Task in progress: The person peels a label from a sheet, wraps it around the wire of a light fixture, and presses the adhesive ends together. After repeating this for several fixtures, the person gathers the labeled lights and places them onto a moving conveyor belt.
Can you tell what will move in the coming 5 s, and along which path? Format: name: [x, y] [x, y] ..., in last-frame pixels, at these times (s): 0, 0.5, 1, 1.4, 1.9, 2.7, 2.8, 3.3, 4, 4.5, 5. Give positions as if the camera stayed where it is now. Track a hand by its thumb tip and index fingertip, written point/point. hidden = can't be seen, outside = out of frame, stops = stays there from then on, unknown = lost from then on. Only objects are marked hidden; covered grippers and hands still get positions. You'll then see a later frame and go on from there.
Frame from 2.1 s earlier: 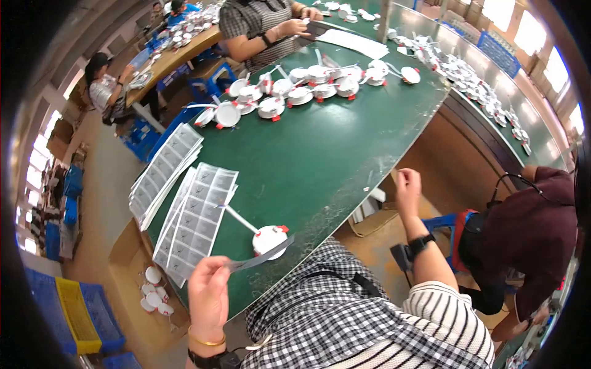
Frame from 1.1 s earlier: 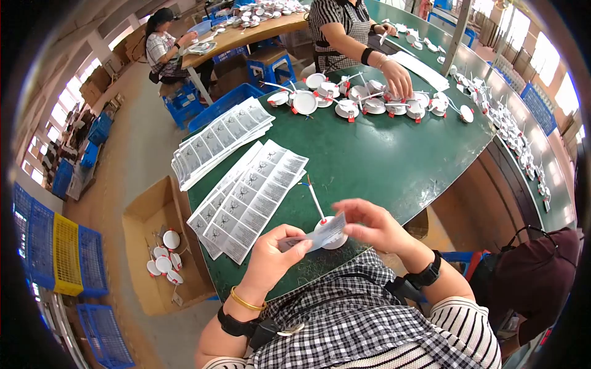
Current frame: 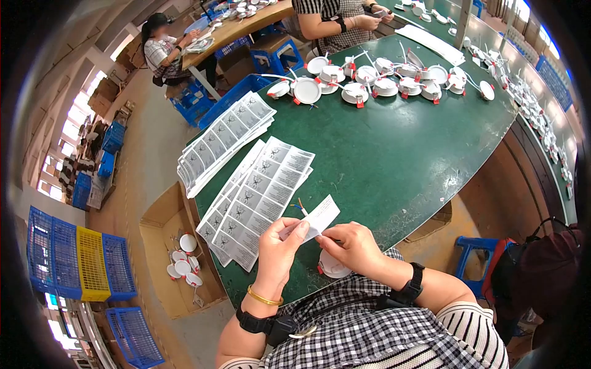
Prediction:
gray printed label: [312, 222] [312, 222] [312, 221] [312, 221] [313, 219] [317, 223] [323, 227] [327, 233] stops
white round downlight with red clips: [335, 263] [335, 263] [336, 263] [336, 262] [336, 258] [350, 253] [355, 255] [357, 258] [359, 253] [358, 254] [354, 256]
right hand: [321, 240]/[325, 240] [321, 240]/[325, 240] [321, 241]/[325, 240] [321, 241]/[325, 240] [324, 238]/[328, 237] [337, 227]/[338, 220] [344, 229]/[344, 223] [350, 238]/[350, 231] [354, 236]/[355, 230] [352, 239]/[354, 233] [350, 234]/[352, 229]

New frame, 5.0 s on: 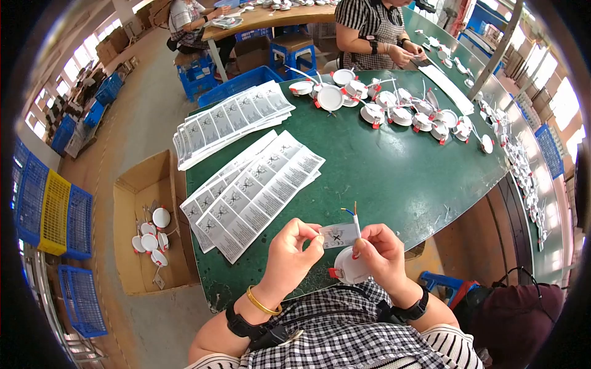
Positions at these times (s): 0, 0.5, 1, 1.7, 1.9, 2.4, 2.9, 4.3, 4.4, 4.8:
gray printed label: [338, 235] [337, 232] [349, 219] [346, 223] [349, 222] [345, 234] [345, 232] [333, 244] [334, 244] [338, 282]
white round downlight with red clips: [353, 266] [353, 266] [360, 260] [359, 264] [360, 265] [364, 269] [366, 270] [363, 278] [365, 279] [371, 313]
left hand: [323, 241]/[316, 238] [315, 236]/[311, 235] [335, 222]/[334, 210] [336, 215]/[337, 207] [346, 222]/[344, 221] [349, 227]/[347, 224] [338, 235]/[335, 237] [335, 255]/[331, 248] [336, 254]/[330, 242] [352, 270]/[343, 264]
right hand: [358, 243]/[360, 239] [362, 234]/[361, 232] [369, 228]/[368, 226] [363, 229]/[361, 227] [366, 230]/[363, 228] [363, 235]/[359, 235] [362, 237]/[358, 237] [358, 252]/[353, 248] [357, 253]/[353, 249] [356, 281]/[355, 277]

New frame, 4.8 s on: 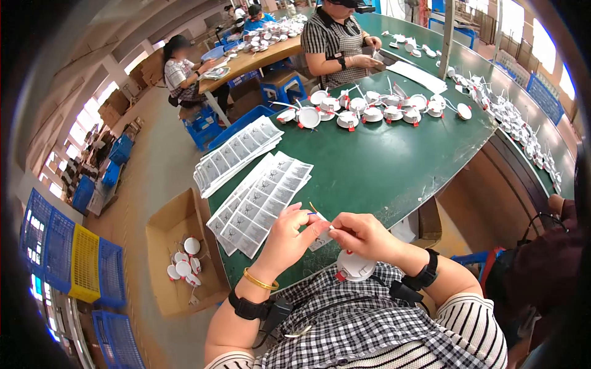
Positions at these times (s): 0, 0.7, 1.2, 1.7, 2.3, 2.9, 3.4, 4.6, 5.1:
gray printed label: [319, 239] [290, 252] hidden hidden hidden hidden hidden hidden hidden
white round downlight with red clips: [356, 264] [321, 283] [176, 267] hidden hidden hidden hidden hidden hidden
left hand: [326, 224]/[322, 225] [277, 256]/[276, 255] [165, 263]/[162, 267] unknown
right hand: [332, 235]/[335, 235] [306, 247]/[309, 251] [298, 197]/[291, 188] unknown

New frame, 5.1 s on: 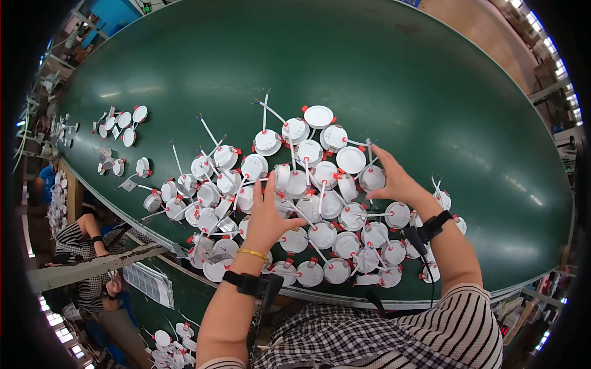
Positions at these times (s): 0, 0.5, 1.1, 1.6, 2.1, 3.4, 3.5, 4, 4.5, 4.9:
large bunch of white downlights: [323, 189] [316, 185] [322, 194] [168, 349] outside hidden hidden hidden hidden hidden
bunch of white downlights: [356, 252] [356, 252] [356, 252] [356, 252] [356, 252] [356, 252] [356, 252] [356, 252] [370, 256] [368, 250]
left hand: [301, 226]/[271, 174] [300, 201]/[280, 162] [308, 201]/[305, 166] [195, 300]/[145, 267] outside [250, 330]/[241, 314] [264, 300]/[257, 284] [336, 266]/[325, 248] [359, 264]/[351, 246] [358, 253]/[352, 249]
right hand: [371, 198]/[377, 145] [315, 203]/[307, 163] [317, 174]/[312, 170] [153, 283]/[153, 267] outside [383, 306]/[398, 284] [390, 292]/[397, 276] [399, 273]/[414, 233] [376, 255]/[366, 236] [369, 250]/[364, 245]

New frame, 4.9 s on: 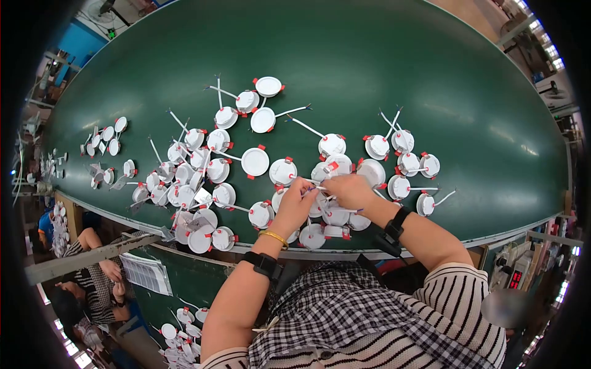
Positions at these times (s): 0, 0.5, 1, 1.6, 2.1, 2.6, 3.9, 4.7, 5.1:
bunch of white downlights: [334, 196] [259, 237] outside outside hidden hidden hidden outside outside
bunch of white downlights: [404, 166] [404, 166] [404, 166] [404, 166] [404, 166] [404, 166] [399, 154] [293, 213] [193, 337]
small bunch of white downlights: hidden hidden hidden hidden [308, 173] [308, 173] [330, 148] [225, 198] [179, 353]
left hand: [317, 193]/[310, 191] [195, 251]/[191, 246] outside outside [175, 363]/[170, 360] [283, 213]/[294, 188] [337, 147]/[317, 134] [229, 234]/[221, 227] outside/[175, 368]
right hand: [331, 192]/[325, 188] [235, 238]/[221, 232] outside outside [281, 266]/[279, 255] [443, 207]/[448, 212] [390, 129]/[399, 126] [255, 224]/[258, 215] [188, 362]/[179, 356]

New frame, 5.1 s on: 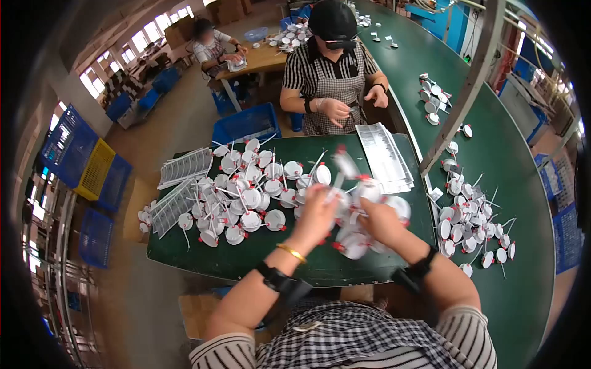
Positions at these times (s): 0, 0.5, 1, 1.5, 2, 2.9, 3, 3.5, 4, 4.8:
bunch of white downlights: [369, 224] [267, 209] [263, 214] [263, 214] [263, 214] hidden hidden hidden hidden hidden
small bunch of white downlights: [337, 198] [247, 186] hidden hidden hidden hidden hidden hidden hidden hidden
small bunch of white downlights: hidden [466, 271] [466, 271] [494, 256] [498, 274] [516, 278] [511, 286] [507, 280] [510, 275] [510, 291]
bunch of white downlights with wires: hidden hidden [477, 221] [477, 221] [477, 221] [477, 221] [477, 221] [473, 210] [479, 215] [498, 245]
left hand: [336, 202]/[333, 192] [246, 189]/[231, 172] [284, 175]/[272, 165] [434, 231]/[441, 211] [438, 222]/[447, 216] [494, 251]/[503, 241] [497, 253]/[503, 245] [498, 198]/[493, 193] [505, 214]/[503, 211] [522, 236]/[520, 237]
right hand: [359, 220]/[363, 207] [271, 214]/[273, 189] [440, 233]/[443, 227] [487, 253]/[487, 251] [491, 260]/[491, 260] [520, 265]/[517, 265] [516, 269]/[513, 272] [514, 266]/[513, 268] [517, 258]/[516, 257] [505, 284]/[505, 274]

